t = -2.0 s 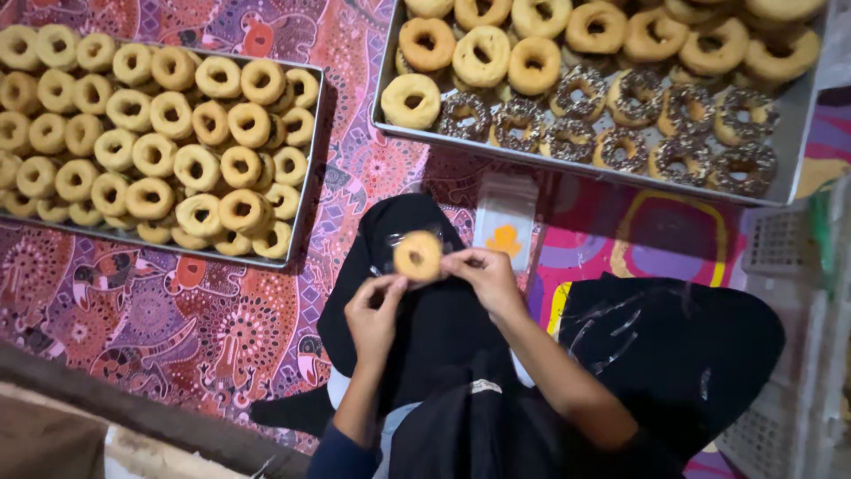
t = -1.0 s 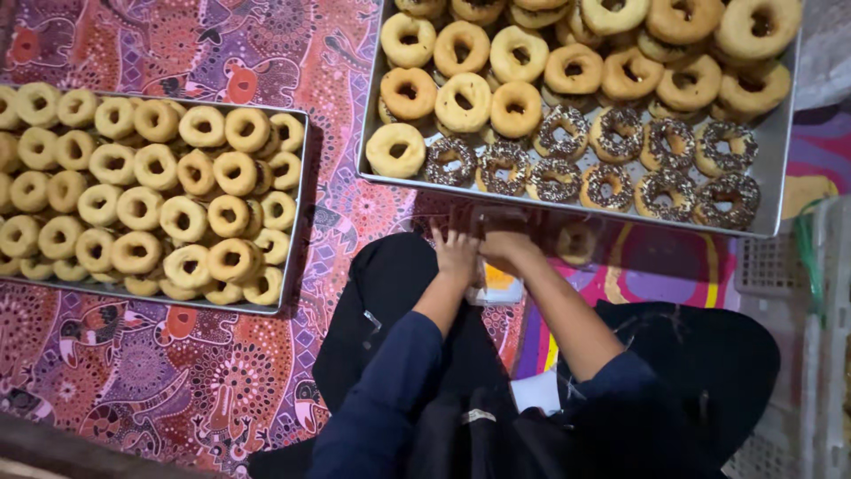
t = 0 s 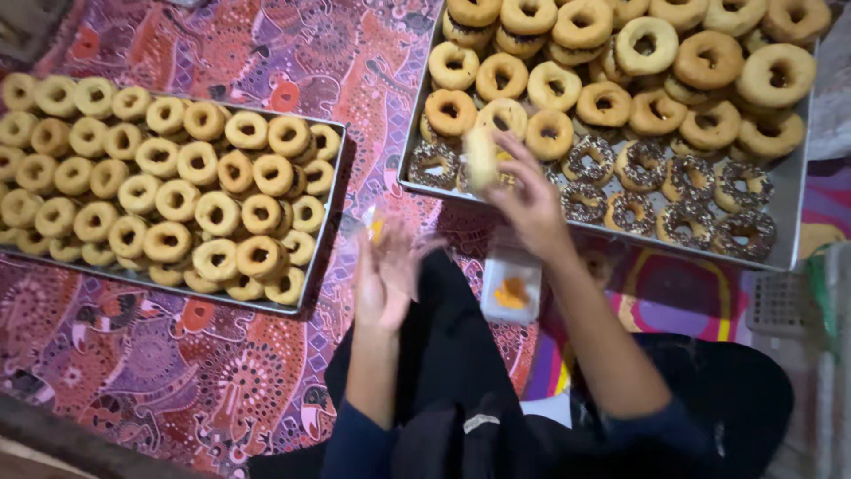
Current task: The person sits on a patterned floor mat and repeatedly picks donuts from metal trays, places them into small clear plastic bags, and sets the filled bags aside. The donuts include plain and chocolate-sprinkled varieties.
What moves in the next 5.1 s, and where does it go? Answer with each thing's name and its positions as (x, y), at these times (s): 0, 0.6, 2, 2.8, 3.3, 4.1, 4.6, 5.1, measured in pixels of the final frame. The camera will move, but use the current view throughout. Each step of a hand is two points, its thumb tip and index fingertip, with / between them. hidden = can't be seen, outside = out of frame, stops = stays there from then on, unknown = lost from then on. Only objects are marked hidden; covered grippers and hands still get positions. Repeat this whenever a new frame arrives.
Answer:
pale donut with chocolate sprinkles: (480, 160) (550, 282) (527, 402) (458, 333) (614, 268) stops
clear plastic bag with yellow logo: (382, 234) (530, 251) (542, 397) (455, 332) (613, 268) hidden hidden hidden
clear plastic bag with yellow logo: hidden (532, 183) (532, 183) (532, 183) (549, 189) (543, 327) (555, 325) (483, 258)
left hand: (361, 238)/(387, 223) (544, 266)/(545, 234) (543, 360)/(575, 351) (437, 343)/(440, 337) (519, 145)/(509, 133) (512, 257)/(532, 253) (524, 267)/(529, 265) (442, 254)/(472, 235)
right hand: (492, 196)/(489, 173) (584, 301)/(571, 264) (541, 414)/(529, 379) (485, 337)/(486, 330) (620, 271)/(639, 276) (520, 291)/(531, 273) (560, 296)/(550, 298) (513, 347)/(506, 311)

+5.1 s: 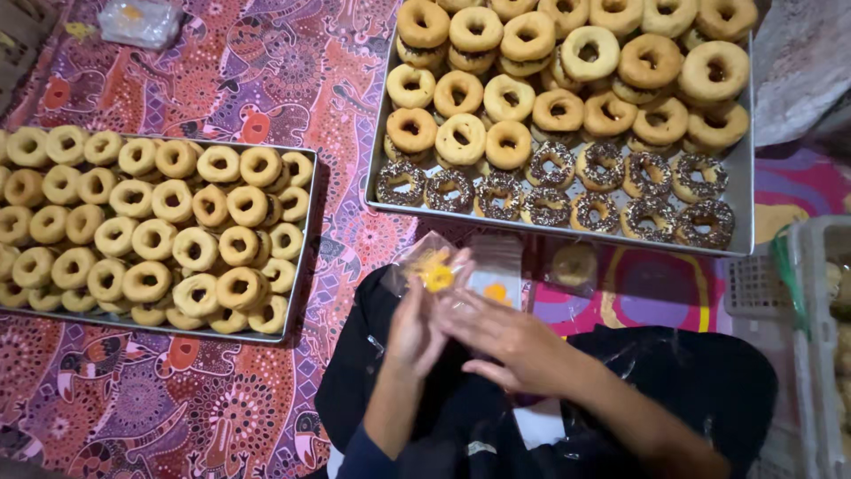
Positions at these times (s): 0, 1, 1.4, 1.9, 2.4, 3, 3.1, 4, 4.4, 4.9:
golden donut in clear bag: hidden hidden hidden hidden hidden hidden hidden hidden (559, 323) outside
pale donut with chocolate sprinkles: (573, 265) (573, 265) (573, 265) (573, 265) (573, 265) (573, 265) (573, 265) (573, 265) (571, 332) outside
light donut with chocolate sprinkles: (461, 138) (553, 331) (600, 325) (593, 421) outside (477, 342) (436, 322) (579, 278) (667, 358) outside
clear plastic bag with yellow logo: (432, 271) (517, 264) (571, 307) (571, 371) (536, 467) (470, 334) (431, 319) (567, 277) hidden hidden
left hand: (405, 271)/(433, 250) (503, 258)/(519, 229) (554, 303)/(560, 275) (541, 333)/(552, 326) (521, 410)/(535, 413) (436, 335)/(443, 329) (410, 340)/(410, 335) (477, 353)/(476, 329) (549, 314)/(548, 295) (575, 366)/(569, 322)
right hand: (479, 358)/(469, 322) (575, 310)/(539, 285) (573, 339)/(610, 283) (593, 344)/(589, 320) (603, 375)/(617, 317) (492, 321)/(482, 317) (465, 323)/(460, 322) (561, 264)/(559, 274) (608, 348)/(617, 290) outside

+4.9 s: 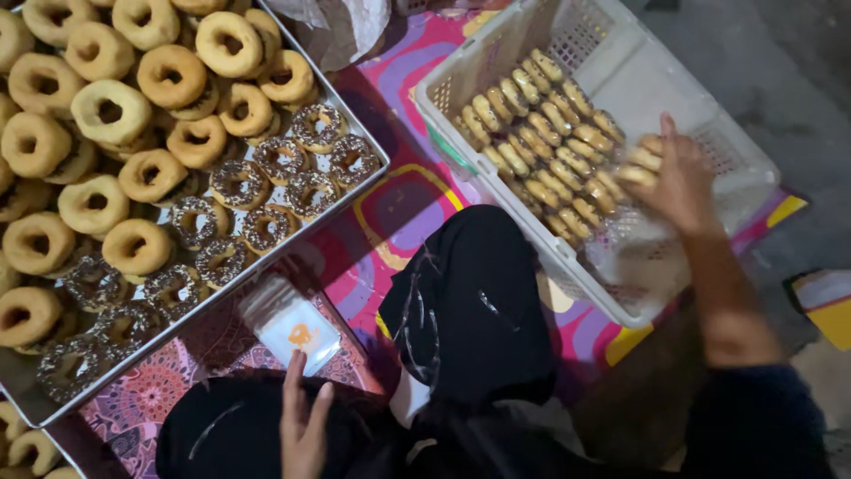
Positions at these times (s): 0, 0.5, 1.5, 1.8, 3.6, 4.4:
golden donut in clear bag: (636, 176) (615, 160) hidden hidden hidden hidden
pale donut with chocolate sprinkles: (644, 161) (620, 144) hidden hidden hidden hidden
light donut with chocolate sprinkles: (653, 146) (624, 130) hidden hidden hidden hidden
golden donut with chocolate sprinkles: (137, 247) (137, 247) (137, 247) (137, 247) (137, 247) (266, 352)
clear plastic bag with yellow logo: hidden hidden (162, 466) (162, 466) outside outside
left hand: (330, 386)/(303, 352) (161, 445)/(150, 435) (139, 414)/(133, 419) (122, 410)/(124, 412) outside/(93, 463) (125, 407)/(131, 366)
right hand: (618, 186)/(669, 113) (595, 146)/(619, 101) outside outside (75, 375)/(75, 333) (214, 387)/(204, 357)

